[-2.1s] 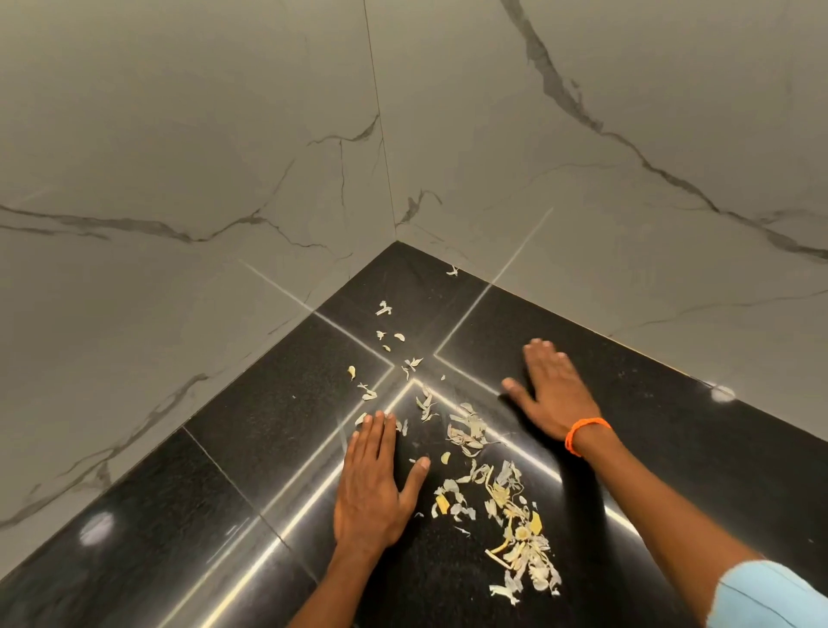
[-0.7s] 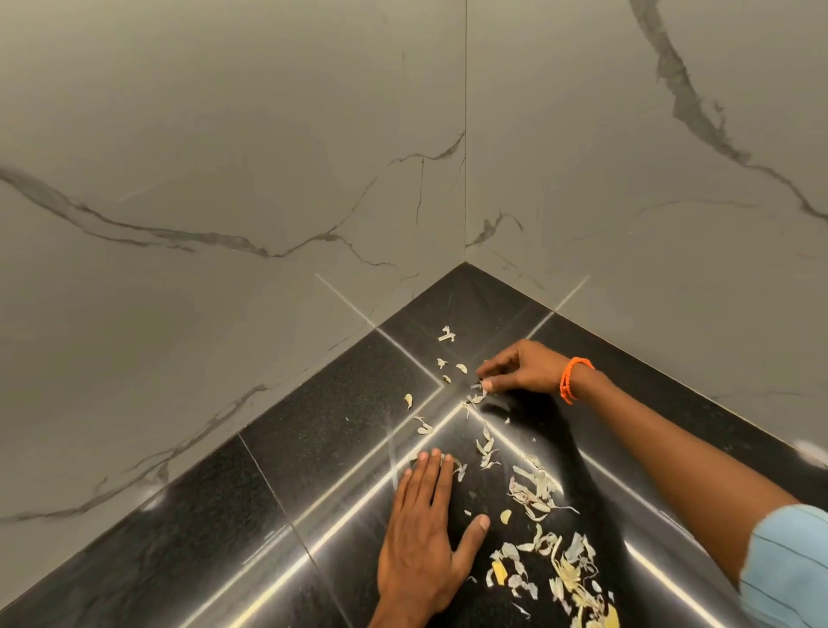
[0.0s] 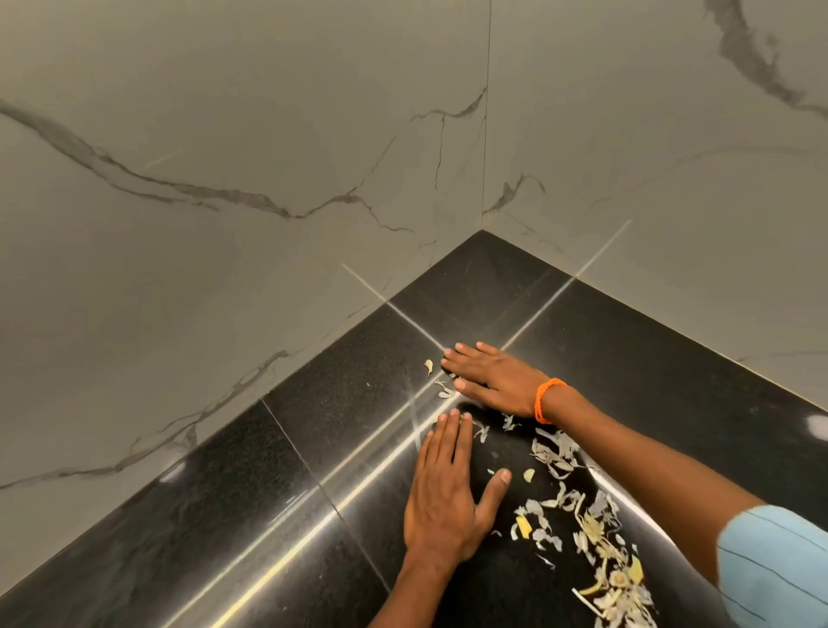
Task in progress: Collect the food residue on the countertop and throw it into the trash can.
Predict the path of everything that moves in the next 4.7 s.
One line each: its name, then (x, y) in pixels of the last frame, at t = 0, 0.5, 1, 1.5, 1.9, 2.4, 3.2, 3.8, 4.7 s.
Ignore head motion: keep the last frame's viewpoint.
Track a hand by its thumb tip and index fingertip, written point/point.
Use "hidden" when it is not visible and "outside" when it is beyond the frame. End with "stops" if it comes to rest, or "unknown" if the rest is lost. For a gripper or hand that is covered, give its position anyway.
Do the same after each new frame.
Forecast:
pile of pale vegetable peel scraps: (580, 518) (580, 518) (564, 535) (559, 520) (571, 568) (581, 574) (572, 586) (557, 568) (595, 574)
left hand: (506, 470)/(463, 411) (443, 414)/(399, 384) (511, 464)/(503, 425) (427, 406)/(401, 376) (561, 556)/(538, 488) (596, 579)/(556, 501) (453, 429)/(415, 396) (549, 556)/(521, 481) outside/(587, 551)
right hand: (458, 383)/(444, 358) (573, 409)/(575, 371) (544, 510)/(529, 456) (561, 478)/(567, 428) (556, 559)/(538, 505) (635, 588)/(649, 547) (605, 601)/(626, 535) (571, 589)/(589, 528) outside/(635, 591)

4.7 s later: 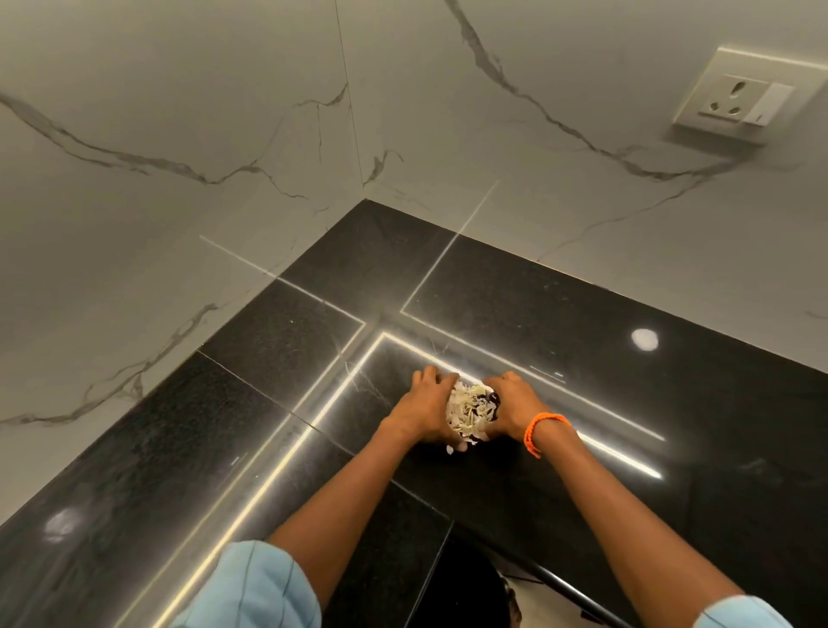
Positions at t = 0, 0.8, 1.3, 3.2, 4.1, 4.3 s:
pile of pale vegetable peel scraps: (471, 410) (471, 395) (498, 412) (472, 429) stops
left hand: (463, 449)/(454, 374) (466, 411)/(465, 409) (494, 437)/(493, 428) outside/(470, 612) (482, 574)/(482, 547) (461, 518)/(446, 484)
right hand: (480, 439)/(482, 388) (469, 415)/(476, 408) (503, 453)/(502, 424) outside/(486, 625) (521, 575)/(509, 553) (505, 537)/(512, 510)

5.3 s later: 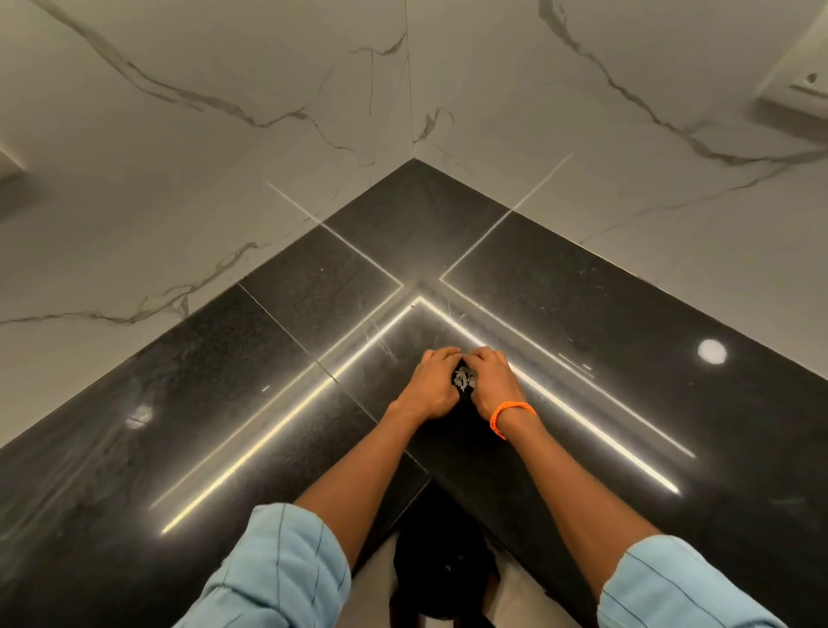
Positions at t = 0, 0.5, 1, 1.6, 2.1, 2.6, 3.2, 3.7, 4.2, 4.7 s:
pile of pale vegetable peel scraps: (464, 378) (472, 391) (470, 387) (469, 381) (488, 408) (470, 515) (451, 615) (441, 605) hidden hidden
left hand: (444, 389)/(459, 358) (473, 421)/(471, 373) (463, 410)/(455, 393) (469, 396)/(474, 387) (491, 424)/(489, 405) (472, 523)/(471, 506) (451, 625)/outside (415, 604)/(428, 585) (428, 600)/(431, 585) (421, 537)/(436, 512)
right hand: (485, 389)/(462, 361) (477, 408)/(481, 384) (466, 413)/(471, 375) (467, 394)/(465, 385) (483, 424)/(488, 413) (459, 531)/(469, 520) outside/(453, 620) (461, 611)/(463, 595) (448, 610)/(446, 596) (511, 511)/(543, 482)

